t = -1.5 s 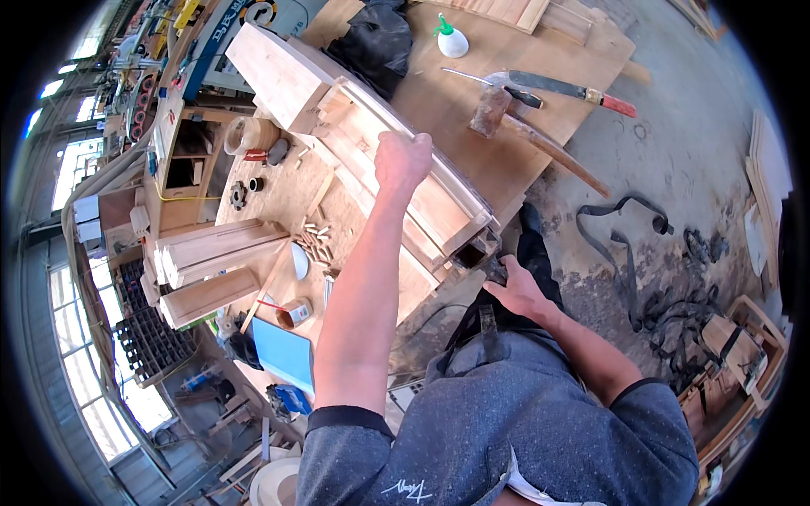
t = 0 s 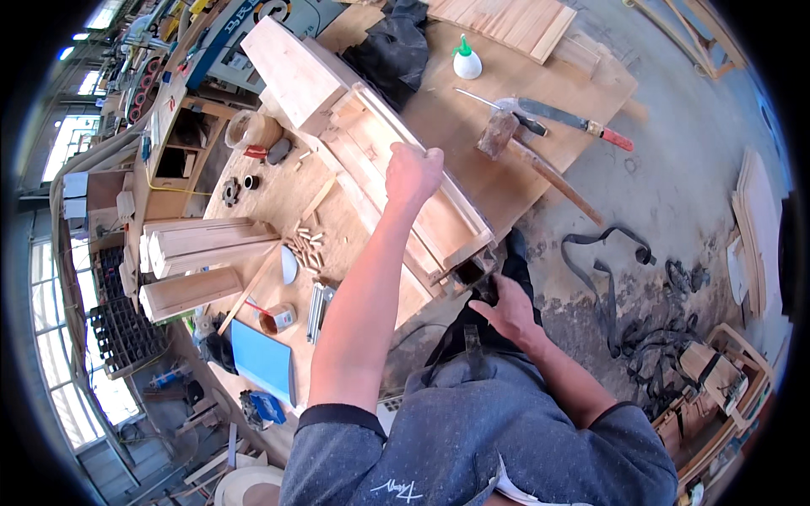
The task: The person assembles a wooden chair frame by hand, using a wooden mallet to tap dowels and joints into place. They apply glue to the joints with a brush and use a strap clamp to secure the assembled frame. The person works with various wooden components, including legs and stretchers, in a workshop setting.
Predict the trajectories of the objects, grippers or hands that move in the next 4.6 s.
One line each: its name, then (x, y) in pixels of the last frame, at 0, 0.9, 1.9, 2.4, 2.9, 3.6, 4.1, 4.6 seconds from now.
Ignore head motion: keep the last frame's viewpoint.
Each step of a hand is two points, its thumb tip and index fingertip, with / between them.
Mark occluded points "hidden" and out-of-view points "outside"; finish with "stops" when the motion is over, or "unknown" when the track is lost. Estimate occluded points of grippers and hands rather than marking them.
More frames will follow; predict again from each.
left hand: (433, 154)/(406, 158) (435, 150)/(409, 156) (442, 152)/(416, 162) (419, 339)/(410, 335) (482, 409)/(491, 405) (440, 414)/(443, 419) (438, 409)/(439, 415) (421, 414)/(422, 414)
right hand: (489, 285)/(483, 288) (478, 295)/(482, 290) (487, 298)/(491, 290) (493, 304)/(490, 297) (501, 266)/(511, 266) (519, 217)/(530, 223) (523, 225)/(532, 230) (535, 211)/(544, 214)

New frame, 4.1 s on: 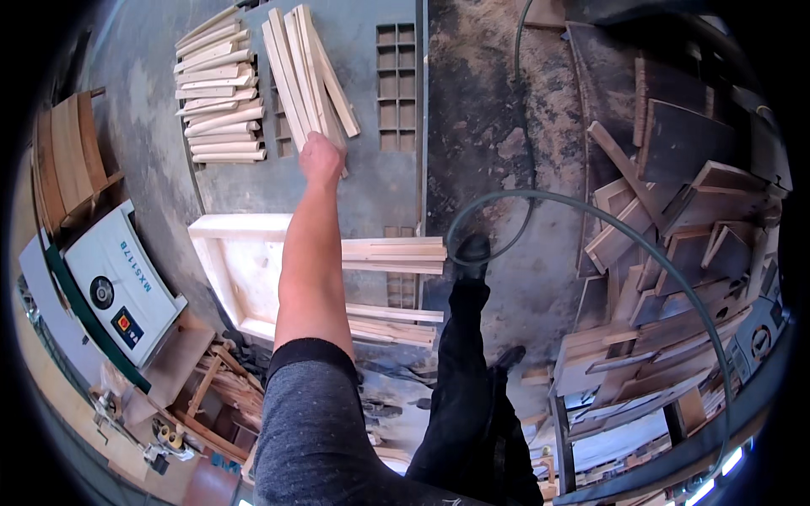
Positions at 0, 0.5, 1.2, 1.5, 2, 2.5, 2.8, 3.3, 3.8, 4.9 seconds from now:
grooved wooden rail: (321, 95) (342, 102) hidden hidden outside hidden hidden hidden hidden hidden
left hand: (339, 149)/(321, 145) (364, 158)/(363, 159) unknown
right hand: (580, 505)/outside (577, 500)/(572, 505) (576, 492)/(566, 496) outside outside unknown

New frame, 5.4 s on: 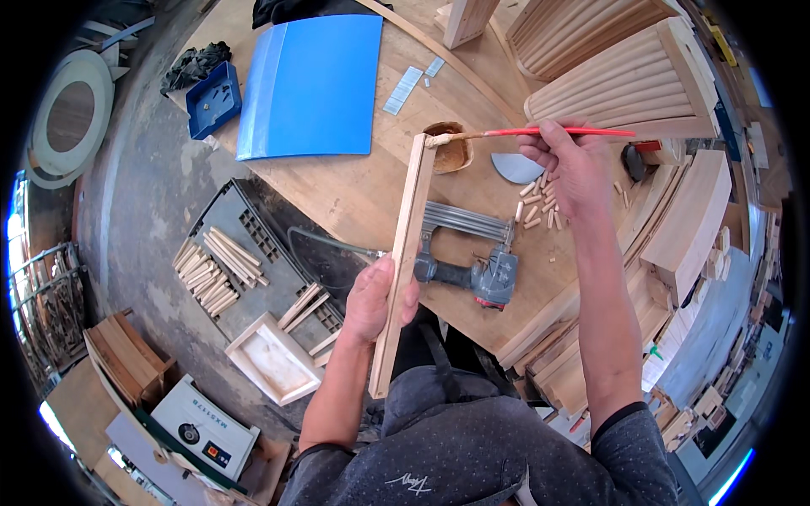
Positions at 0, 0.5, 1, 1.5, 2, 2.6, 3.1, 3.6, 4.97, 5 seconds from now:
grooved wooden rail: (402, 263) (400, 262) (343, 234) (284, 230) (289, 227) (292, 210) (290, 213) (325, 210) (483, 221) (484, 221)
red-handled glue brush: (532, 132) (536, 156) (524, 205) (486, 292) (482, 326) (498, 304) (518, 310) (707, 350) (697, 346) (699, 346)
left hand: (385, 256)/(419, 248) (384, 254)/(413, 261) (322, 216)/(342, 194) (243, 215)/(257, 182) (245, 218)/(262, 181) (253, 211)/(271, 167) (248, 213)/(264, 170) (300, 187)/(316, 149) (503, 189)/(498, 143) (505, 191)/(500, 145)
right hand: (546, 120)/(542, 122) (527, 152)/(529, 148) (583, 185)/(575, 181) (533, 259)/(531, 262) (508, 309)/(523, 306) (515, 280)/(524, 278) (532, 290)/(539, 291) (713, 355)/(710, 354) (694, 339)/(692, 337) (696, 337)/(694, 335)

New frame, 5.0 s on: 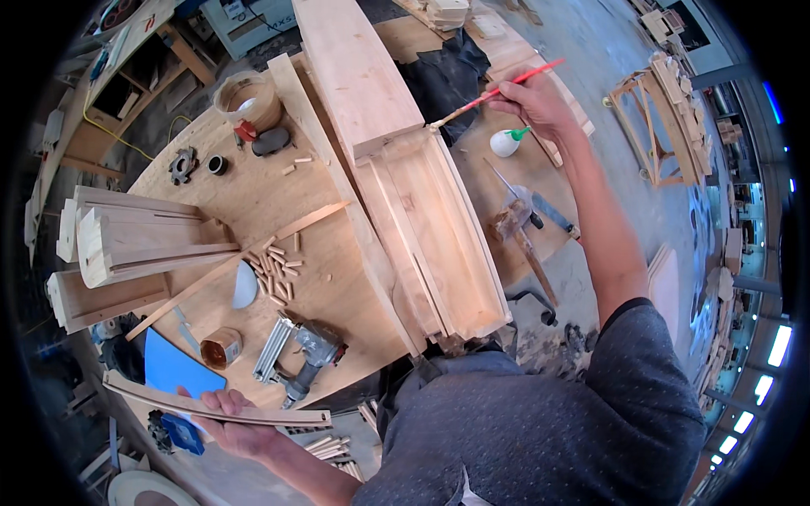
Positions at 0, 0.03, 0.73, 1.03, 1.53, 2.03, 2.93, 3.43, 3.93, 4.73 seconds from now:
grooved wooden rail: (215, 410) (214, 410) (219, 436) (222, 426) (234, 417) (240, 425) (245, 421) (246, 421) (241, 453) (255, 434)
red-handled glue brush: (496, 91) (496, 89) (516, 110) (597, 224) (578, 303) (579, 312) (582, 326) (575, 337) (373, 331) (219, 357)
left hand: (191, 412)/(182, 386) (191, 413)/(182, 386) (195, 445)/(184, 414) (196, 431)/(185, 398) (206, 425)/(192, 380) (213, 433)/(199, 389) (216, 424)/(208, 382) (219, 423)/(209, 385) (225, 463)/(212, 436) (254, 443)/(253, 425)
right hand: (500, 83)/(498, 83) (498, 80)/(496, 80) (514, 104)/(514, 106) (599, 220)/(600, 216) (568, 310)/(568, 310) (569, 317)/(572, 320) (573, 326)/(579, 326) (565, 335)/(572, 339) (375, 336)/(380, 329) (303, 326)/(292, 298)

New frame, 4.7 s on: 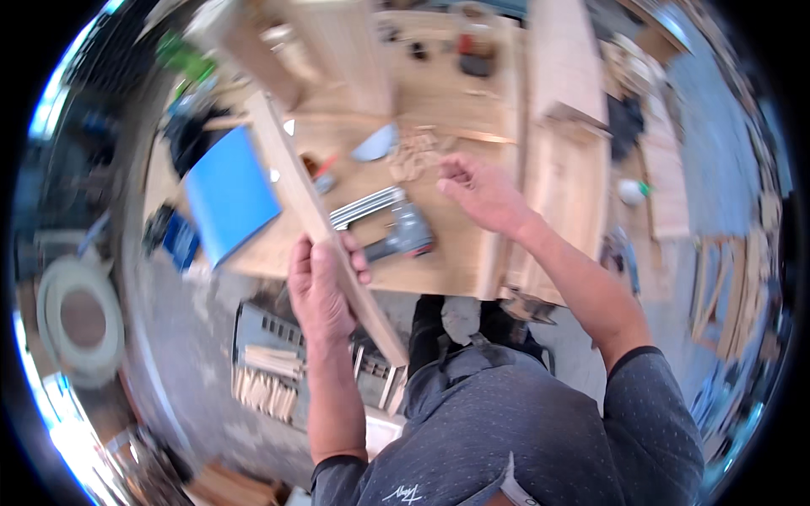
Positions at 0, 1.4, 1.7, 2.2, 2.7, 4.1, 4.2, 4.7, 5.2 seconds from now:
grooved wooden rail: (327, 234) (589, 216) (583, 217) (579, 216) (584, 221) stops
wooden mallet: hidden (619, 274) (601, 276) (619, 268) (670, 162) (654, 150) (660, 147) (652, 145) (662, 130)
left hand: (318, 240)/(330, 227) (603, 189)/(596, 173) (597, 188)/(591, 170) (589, 186)/(581, 169) (591, 186)/(589, 171) stops
right hand: (445, 186)/(447, 163) (608, 286)/(617, 269) (590, 294)/(595, 282) (611, 282)/(610, 274) (657, 186)/(664, 155) (650, 175)/(649, 143) (654, 171)/(655, 137) (651, 168)/(648, 136) (660, 158)/(658, 122)

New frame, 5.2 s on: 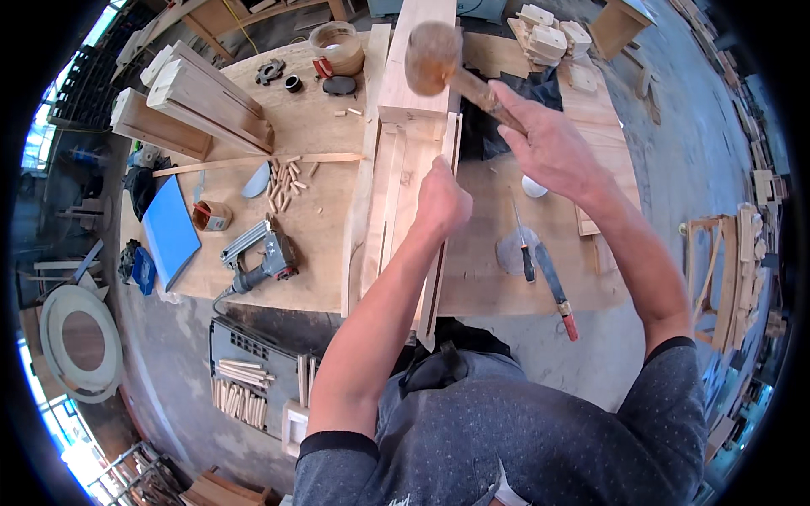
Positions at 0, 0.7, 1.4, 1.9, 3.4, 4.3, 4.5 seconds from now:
wooden mallet: (478, 91) (486, 102) (490, 119) (491, 126) (506, 92) (492, 133) (499, 110)
left hand: (451, 189)/(443, 172) (453, 189)/(444, 172) (448, 186)/(445, 176) (455, 188)/(447, 175) (457, 180)/(446, 173) (455, 192)/(441, 192) (449, 189)/(434, 190)
right hand: (510, 131)/(497, 83) (514, 137)/(506, 93) (521, 145)/(511, 106) (515, 157)/(510, 118) (528, 127)/(525, 80) (514, 161)/(506, 122) (516, 149)/(514, 100)

